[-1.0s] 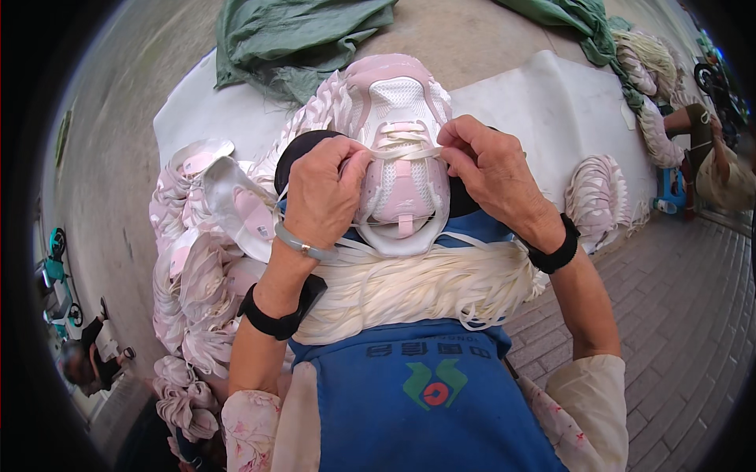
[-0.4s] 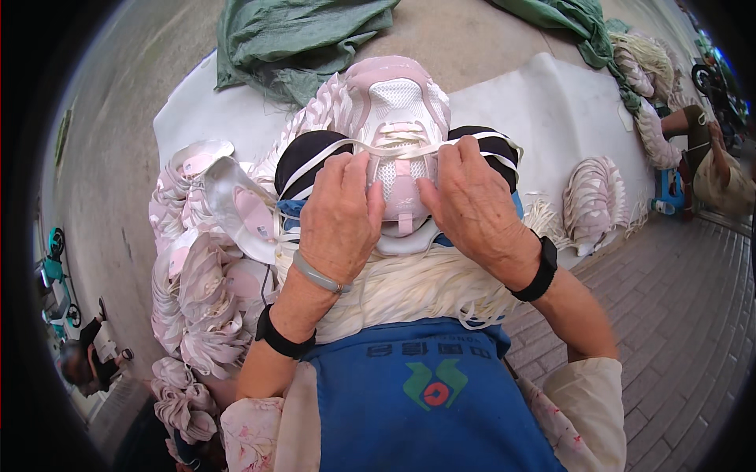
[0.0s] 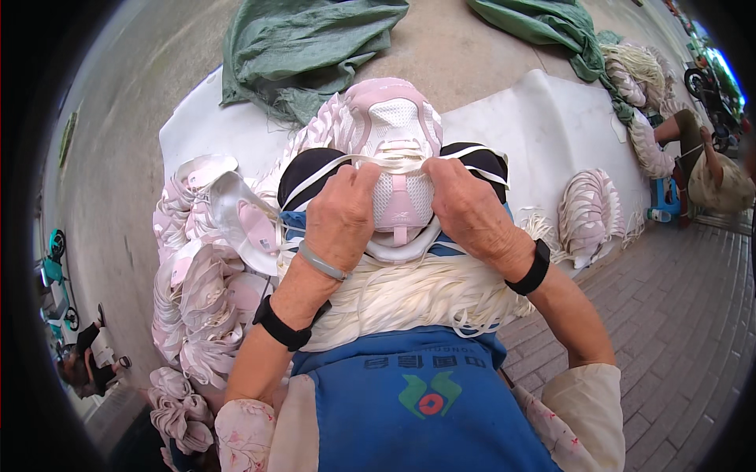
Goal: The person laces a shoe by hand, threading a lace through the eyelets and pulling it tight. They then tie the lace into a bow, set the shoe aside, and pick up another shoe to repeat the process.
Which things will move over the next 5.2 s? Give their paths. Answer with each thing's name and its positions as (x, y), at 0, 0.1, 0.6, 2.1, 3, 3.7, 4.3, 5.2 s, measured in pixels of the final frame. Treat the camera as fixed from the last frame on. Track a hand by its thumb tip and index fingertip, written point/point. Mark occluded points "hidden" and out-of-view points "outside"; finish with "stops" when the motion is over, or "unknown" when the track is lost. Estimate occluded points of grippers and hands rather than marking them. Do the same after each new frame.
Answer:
left hand: (363, 188)/(372, 168) (368, 192)/(377, 176) (377, 232)/(386, 221) (376, 189)/(373, 184) (382, 183)/(383, 178) (387, 182)/(386, 176) (397, 188)/(399, 171) (429, 258)/(436, 258)
right hand: (440, 192)/(434, 172) (436, 198)/(429, 178) (422, 232)/(420, 227) (414, 191)/(422, 178) (413, 189)/(415, 185) (419, 191)/(421, 191) (426, 187)/(434, 189) (429, 180)/(431, 176)

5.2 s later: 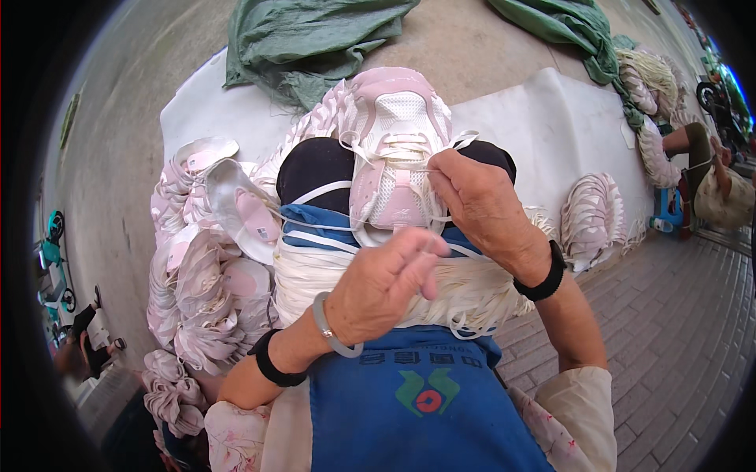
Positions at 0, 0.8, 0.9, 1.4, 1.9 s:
left hand: (430, 263)/(438, 263) (376, 179)/(374, 170) (386, 191)/(384, 182) (388, 180)/(386, 169) (391, 178)/(389, 168)
right hand: (436, 181)/(438, 176) (417, 207)/(421, 199) (429, 215)/(439, 209) (438, 187)/(436, 177) (432, 186)/(431, 176)

